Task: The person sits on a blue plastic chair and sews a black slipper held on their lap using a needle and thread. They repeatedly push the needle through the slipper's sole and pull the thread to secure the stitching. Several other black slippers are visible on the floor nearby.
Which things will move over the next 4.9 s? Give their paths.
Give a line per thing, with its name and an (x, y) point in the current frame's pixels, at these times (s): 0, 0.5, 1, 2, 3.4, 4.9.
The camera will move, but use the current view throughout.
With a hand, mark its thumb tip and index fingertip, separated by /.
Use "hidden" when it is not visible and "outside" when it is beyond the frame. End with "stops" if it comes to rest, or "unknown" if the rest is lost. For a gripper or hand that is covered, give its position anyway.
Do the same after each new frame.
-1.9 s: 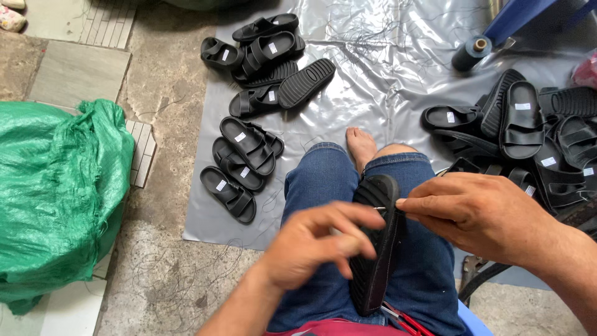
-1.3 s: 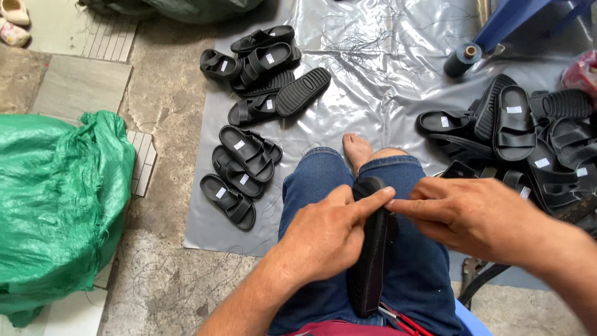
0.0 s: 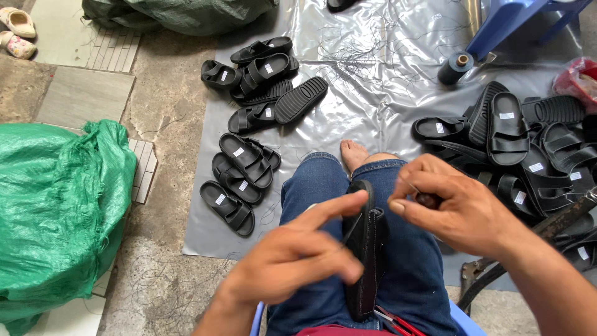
sewing awl needle: (424, 197) (414, 185) hidden hidden (376, 209) (373, 225)
thin sewing thread: (412, 188) (381, 201) (356, 211) hidden (359, 207) (372, 210)
left hand: (340, 262)/(353, 277) (352, 220)/(364, 197) (267, 198)/(263, 186) (363, 230)/(368, 192) (358, 221)/(353, 199) (347, 219)/(352, 208)
right hand: (395, 208)/(396, 211) (389, 190)/(400, 197) (425, 229)/(395, 199) (405, 226)/(379, 211) (390, 230)/(377, 210) (377, 228)/(378, 223)

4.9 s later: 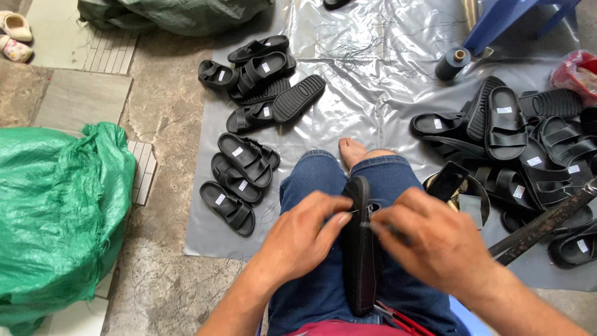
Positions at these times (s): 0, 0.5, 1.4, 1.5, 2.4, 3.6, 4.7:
black slipper: (361, 246) (360, 250) (360, 248) (367, 255) (349, 252) (365, 252) (372, 248)
sewing awl needle: (371, 224) (417, 216) (401, 305) (405, 309) hidden hidden hidden
red thread snips: (399, 318) (399, 318) (397, 318) (398, 320) (368, 222) (428, 222) (396, 326)
thin sewing thread: (369, 209) (372, 214) (391, 218) (391, 218) (333, 218) hidden hidden
left hand: (345, 218)/(350, 207) (349, 240)/(346, 198) (341, 220)/(341, 195) (380, 233)/(383, 202) (324, 218)/(324, 226) (347, 231)/(360, 202) (368, 176)/(377, 178)
right hand: (375, 226)/(376, 221) (391, 213)/(390, 218) (400, 330)/(404, 316) (405, 332)/(405, 317) (364, 232)/(355, 209) (417, 232)/(414, 207) outside/(383, 307)

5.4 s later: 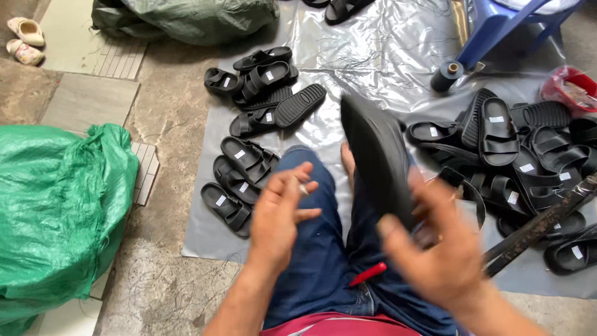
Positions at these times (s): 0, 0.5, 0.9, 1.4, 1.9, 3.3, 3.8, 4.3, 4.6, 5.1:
black slipper: (381, 163) (326, 205) (309, 215) (288, 212) (285, 204) (340, 200) (350, 222) (350, 214) stops
sewing awl needle: (424, 233) (353, 290) (352, 272) (356, 247) (349, 249) hidden (373, 272) (368, 264) stops
red thread snips: (368, 273) (368, 273) (368, 273) (336, 264) (339, 255) (392, 305) stops
left hand: (295, 178)/(305, 180) (335, 226)/(301, 194) (292, 224)/(299, 185) (277, 223)/(262, 190) (273, 213)/(255, 187) (348, 237)/(336, 204) (347, 293)/(338, 242) (363, 289)/(339, 234) (363, 284)/(347, 235) (364, 285)/(348, 233)
right hand: (386, 226)/(411, 177) (345, 304)/(341, 270) (361, 281)/(360, 267) (342, 261)/(355, 263) (342, 263)/(345, 231) (402, 322)/(396, 289) (403, 289)/(372, 268) (399, 281)/(371, 263) (397, 279)/(368, 261) (403, 277)/(370, 257)

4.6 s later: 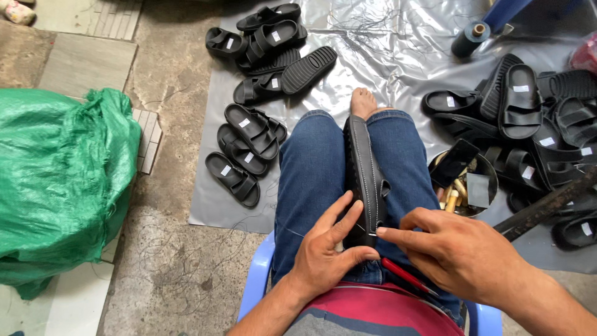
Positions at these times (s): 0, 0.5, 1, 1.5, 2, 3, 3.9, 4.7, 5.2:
black slipper: (365, 185) (362, 184) (365, 182) (365, 178) (366, 176) (364, 188) (364, 188) (364, 188) (362, 172)
sewing awl needle: (375, 234) (378, 233) (385, 230) (382, 226) (382, 225) (397, 237) hidden (411, 195) (436, 161)
thin sewing thread: (295, 232) (295, 232) (295, 232) hidden hidden (371, 228) (342, 228) (327, 235) (372, 96)
left hand: (372, 256)/(358, 206) (374, 257)/(360, 205) (376, 250)/(368, 203) (375, 248)/(367, 202) (384, 250)/(370, 194) (348, 261)/(353, 258) (311, 237)/(322, 207) (280, 240)/(276, 200) (378, 241)/(362, 183)
right hand: (408, 251)/(378, 234) (414, 250)/(381, 229) (415, 255)/(391, 227) (407, 237)/(384, 224) (394, 233)/(393, 227) (393, 208)/(397, 211) (512, 230)/(494, 207) (424, 217)/(446, 212) (373, 70)/(375, 66)

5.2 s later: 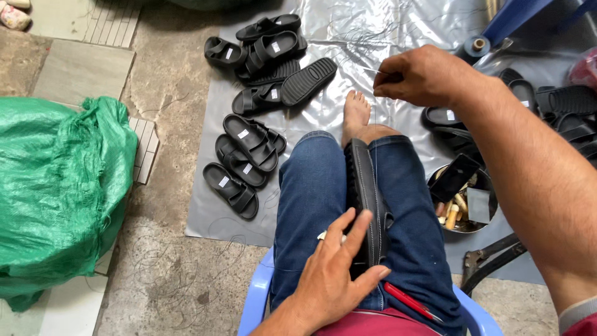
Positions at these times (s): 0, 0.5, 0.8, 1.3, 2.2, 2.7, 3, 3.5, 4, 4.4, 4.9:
black slipper: (368, 201) (368, 205) (369, 213) (368, 215) (368, 208) (367, 205) (365, 207) (364, 215) (366, 214) stops
sewing awl needle: (442, 187) (463, 156) (474, 139) (445, 179) (385, 260) (383, 256) (388, 254) (384, 257) (385, 259) (407, 257) (382, 267)
thin sewing thread: (376, 117) hidden hidden hidden hidden hidden hidden hidden hidden (401, 257) (379, 267)
left hand: (383, 272)/(367, 211) (382, 277)/(372, 221) (366, 292)/(361, 239) (371, 285)/(363, 236) (377, 280)/(371, 237) (380, 277)/(372, 233) (388, 276)/(381, 232) (344, 282)/(349, 287) (360, 270)/(388, 243) (390, 275)/(391, 254) (375, 288)/(373, 281)
right hand: (379, 93)/(380, 88) (376, 84)/(372, 78) (490, 159)/(491, 154) (409, 303)/(391, 261) (417, 284)/(389, 257) (410, 269)/(387, 254) (409, 268)/(397, 255) (408, 273)/(391, 257) (414, 286)/(386, 258) (449, 278)/(414, 246) (387, 276)/(392, 277)

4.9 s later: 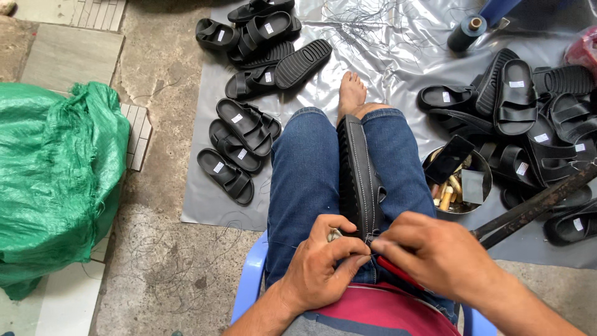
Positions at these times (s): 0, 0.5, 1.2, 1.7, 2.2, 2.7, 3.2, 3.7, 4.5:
sewing awl needle: (373, 239) hidden hidden (410, 241) (385, 228) (371, 226) (374, 226) (373, 227) (367, 233)
thin sewing thread: (369, 238) (379, 243) (355, 250) (396, 165) (333, 227) (396, 162) (396, 162) (396, 162) (349, 227)
left hand: (365, 258)/(364, 250) (356, 264)/(359, 260) (338, 282)/(351, 294) (354, 243)/(357, 212) (277, 212)/(278, 200) (361, 246)/(355, 198) (368, 243)/(361, 199) (373, 242)/(365, 197) (346, 234)/(345, 219)
right hand: (378, 247)/(383, 249) (578, 157)/(563, 151) (378, 230)/(376, 222) (388, 242)/(382, 234) (406, 245)/(381, 221) (404, 239)/(371, 224) (400, 244)/(376, 222) (389, 235)/(378, 222) (390, 250)/(372, 230)

